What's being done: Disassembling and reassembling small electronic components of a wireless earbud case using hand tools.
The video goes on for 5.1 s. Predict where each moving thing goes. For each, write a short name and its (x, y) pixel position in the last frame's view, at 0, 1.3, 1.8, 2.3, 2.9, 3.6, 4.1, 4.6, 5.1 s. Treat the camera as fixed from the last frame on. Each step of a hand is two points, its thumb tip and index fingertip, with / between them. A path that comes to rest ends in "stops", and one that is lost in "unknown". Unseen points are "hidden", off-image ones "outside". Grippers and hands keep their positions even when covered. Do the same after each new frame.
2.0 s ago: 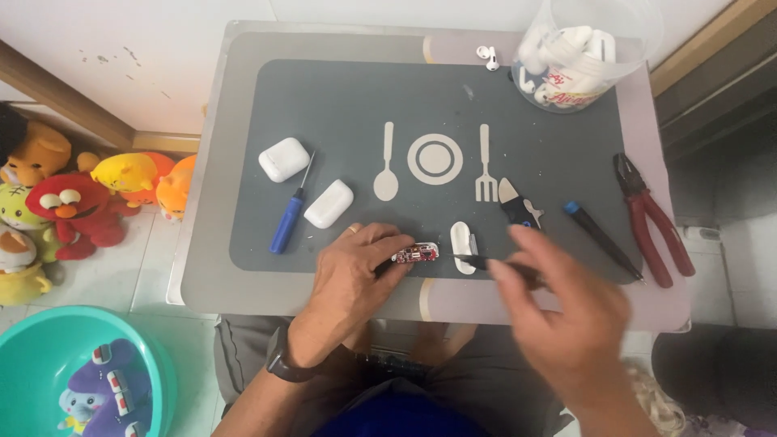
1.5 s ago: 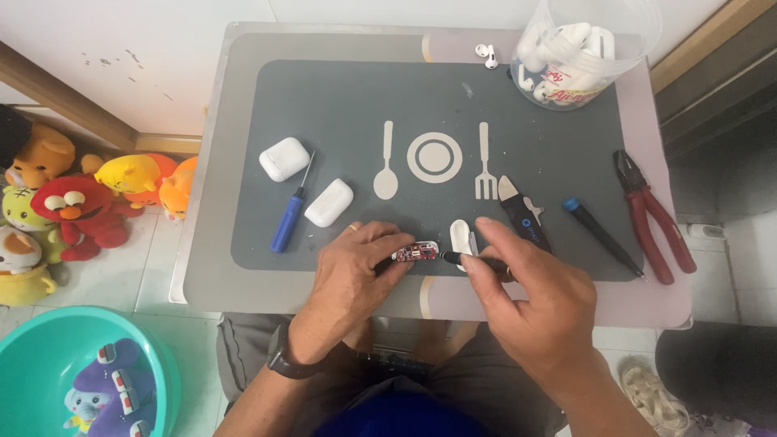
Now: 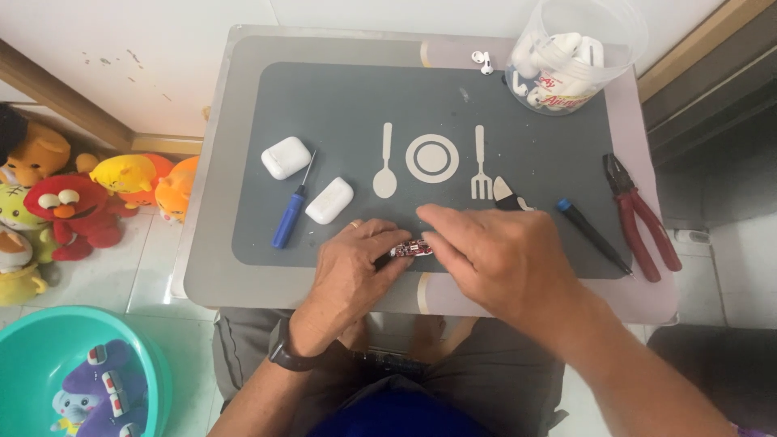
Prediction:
black precision screwdriver: hidden (444, 241) (453, 246) (458, 240) (463, 234) (534, 256) (517, 258) (497, 260) (476, 262)
left hand: (410, 251)/(410, 237) (407, 253)/(410, 237) (407, 252)/(410, 236) (409, 254)/(410, 234) (432, 256)/(433, 238) (430, 235)/(433, 241) (422, 166)/(419, 164) (402, 159)/(397, 167) (405, 260)/(398, 234)
right hand: (434, 229)/(429, 217) (447, 236)/(413, 202) (442, 244)/(411, 200) (449, 232)/(425, 198) (468, 235)/(436, 189) (555, 259)/(573, 214) unknown

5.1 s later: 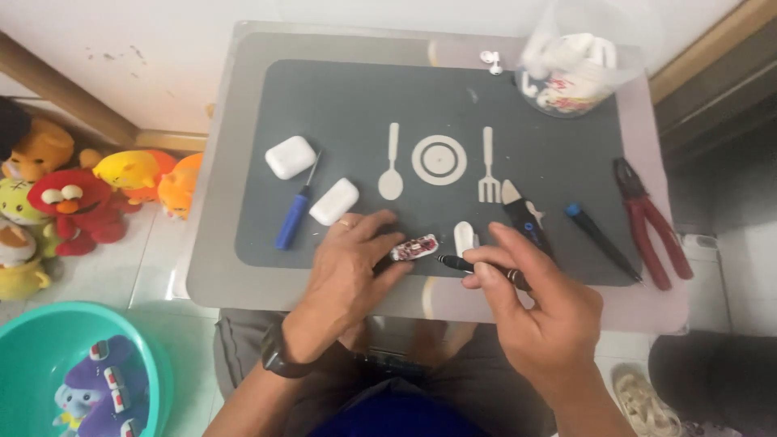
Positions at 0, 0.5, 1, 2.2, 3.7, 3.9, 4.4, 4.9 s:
black precision screwdriver: (482, 269) (453, 262) (450, 262) hidden hidden hidden (422, 240) (508, 214)
red circuit board with battery: (415, 248) (417, 248) (416, 249) (397, 252) (396, 252) (395, 254) (405, 251) (415, 248)
left hand: (408, 263)/(402, 237) (407, 261)/(397, 244) (407, 261)/(402, 239) (400, 252)/(392, 256) (401, 253)/(398, 252) (397, 262)/(401, 237) (397, 258)/(401, 255) (401, 253)/(404, 250)
right hand: (488, 268)/(495, 231) (449, 262)/(448, 229) (442, 261)/(441, 228) (398, 253)/(391, 247) (399, 253)/(362, 207) (396, 247)/(369, 207) (400, 249)/(375, 200) (525, 225)/(515, 213)

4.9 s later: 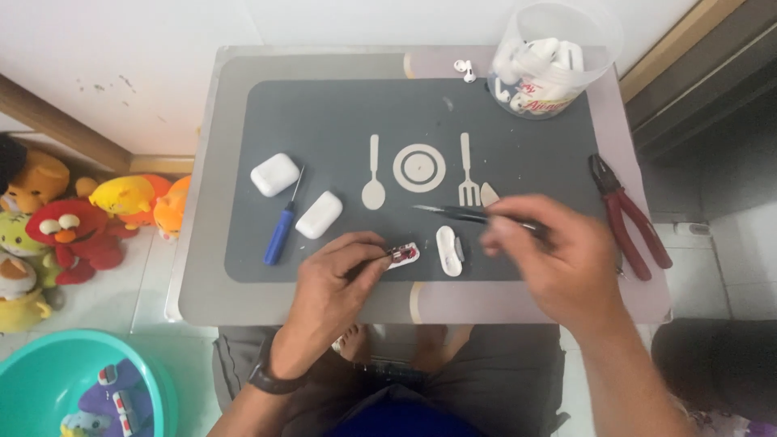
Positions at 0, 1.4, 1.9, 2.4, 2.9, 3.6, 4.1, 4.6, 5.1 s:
black precision screwdriver: (483, 217) (477, 276) (499, 251) (484, 244) stops
red circuit board with battery: (402, 255) (398, 249) (391, 242) (396, 264) (406, 278) (410, 275) (396, 254) (345, 247) (345, 245)
white inner case housing: (404, 257) (401, 255) (397, 249) (413, 267) (423, 277) (426, 275) (433, 279) (437, 281) (445, 285)
left hand: (386, 261)/(389, 258) (385, 250)/(388, 233) (377, 252)/(381, 233) (392, 274)/(400, 252) (406, 292)/(412, 278) (410, 288)/(414, 278) (390, 269)/(398, 258) (343, 258)/(336, 247) (432, 301)/(437, 279)
right hand: (500, 227)/(490, 216) (489, 288)/(486, 275) (505, 259)/(505, 253) (435, 289)/(450, 255) (416, 294)/(409, 281) (419, 288)/(413, 285) (426, 291)/(420, 272) (435, 295)/(432, 267) (431, 295)/(432, 265)

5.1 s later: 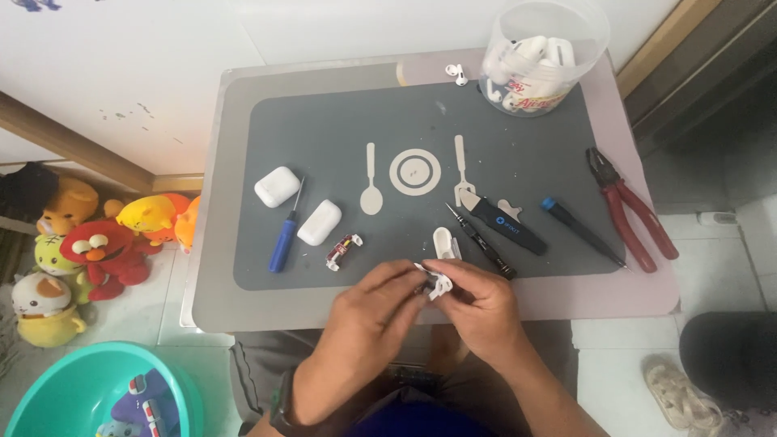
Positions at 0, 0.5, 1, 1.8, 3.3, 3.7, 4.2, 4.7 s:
black precision screwdriver: (482, 242) (482, 242) (482, 242) (482, 242) (482, 242) (482, 242) (482, 242) (479, 226)
white inner case housing: (437, 283) (433, 284) (439, 285) (436, 287) (413, 289) (416, 284) (410, 270) (400, 272)
white earbud case lid: (446, 244) (446, 244) (446, 244) (446, 244) (450, 261) (449, 257) (428, 221) (422, 224)
small grey plastic bracket: (427, 281) (425, 283) (427, 284) (336, 273) (324, 276) (324, 276) (324, 276) hidden
left hand: (423, 298)/(427, 277) (407, 275)/(414, 270) (423, 292)/(424, 267) (331, 278)/(331, 267) (392, 298)/(397, 279) (396, 294)/(400, 275) (396, 287)/(399, 270) (344, 262)/(337, 238)
right hand: (427, 294)/(425, 264) (436, 296)/(423, 270) (428, 299)/(423, 267) (434, 298)/(430, 277) (469, 277)/(481, 268) (450, 288)/(439, 255) (459, 245)/(429, 237) (486, 252)/(494, 249)

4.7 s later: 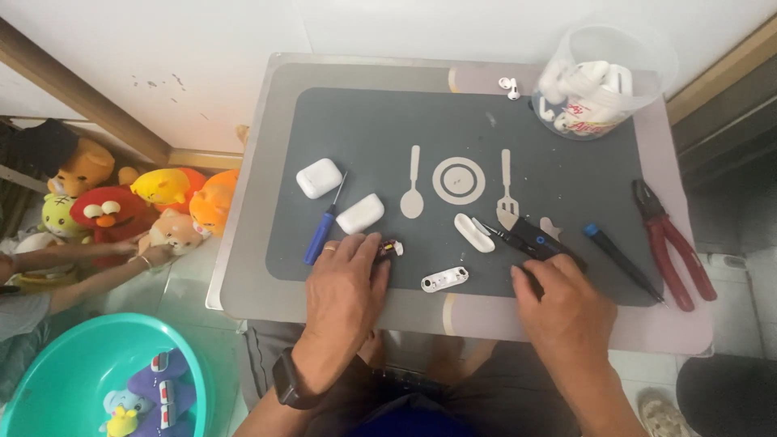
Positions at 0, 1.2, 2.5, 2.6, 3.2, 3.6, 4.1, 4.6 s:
black precision screwdriver: (516, 243) (516, 250) (567, 266) (575, 267) (569, 269) (587, 271) (604, 286) hidden
red circuit board with battery: (387, 249) (367, 240) (387, 241) (390, 244) (400, 259) (403, 273) (404, 273) (411, 264)
left hand: (379, 262)/(374, 237) (353, 236)/(377, 225) (374, 245)/(396, 227) (376, 245)/(399, 229) (410, 274)/(404, 246) (409, 280)/(404, 261) (399, 277)/(402, 261) (405, 271)/(410, 250)
right hand: (521, 270)/(529, 267) (528, 269)/(526, 256) (547, 268)/(554, 260) (560, 270)/(563, 256) (557, 270)/(565, 247) (565, 264)/(576, 246) (586, 259)/(585, 258) (675, 360)/(660, 360)

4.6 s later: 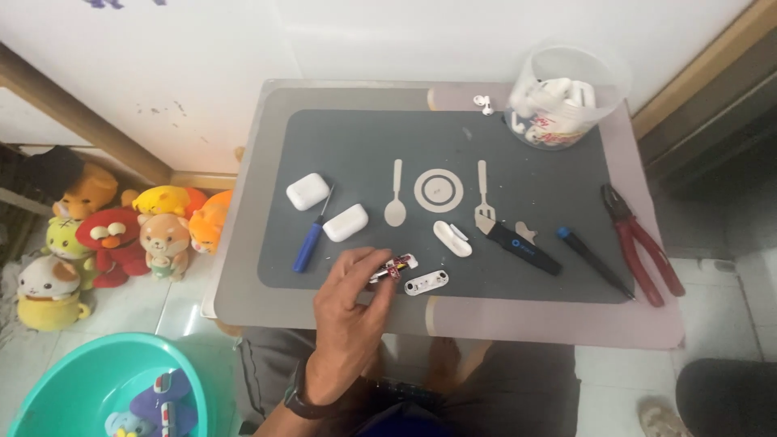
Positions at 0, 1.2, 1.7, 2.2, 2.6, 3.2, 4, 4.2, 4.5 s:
black precision screwdriver: hidden (483, 318) (470, 332) (459, 334) (449, 314) (428, 297) (427, 305) stops
red circuit board with battery: (392, 268) (423, 301) (419, 296) (403, 295) (364, 296) (366, 264) (377, 268) stops
left hand: (387, 275)/(391, 255) (422, 310)/(417, 291) (408, 298)/(413, 273) (393, 296)/(397, 264) (359, 298)/(360, 260) (371, 275)/(363, 243) (381, 280)/(376, 243) stops
right hand: (664, 364)/(651, 365) (439, 313)/(442, 297) (428, 309)/(438, 307) (418, 317)/(424, 304) (420, 302)/(408, 287) (393, 285)/(397, 279) (391, 280)/(396, 278) stops

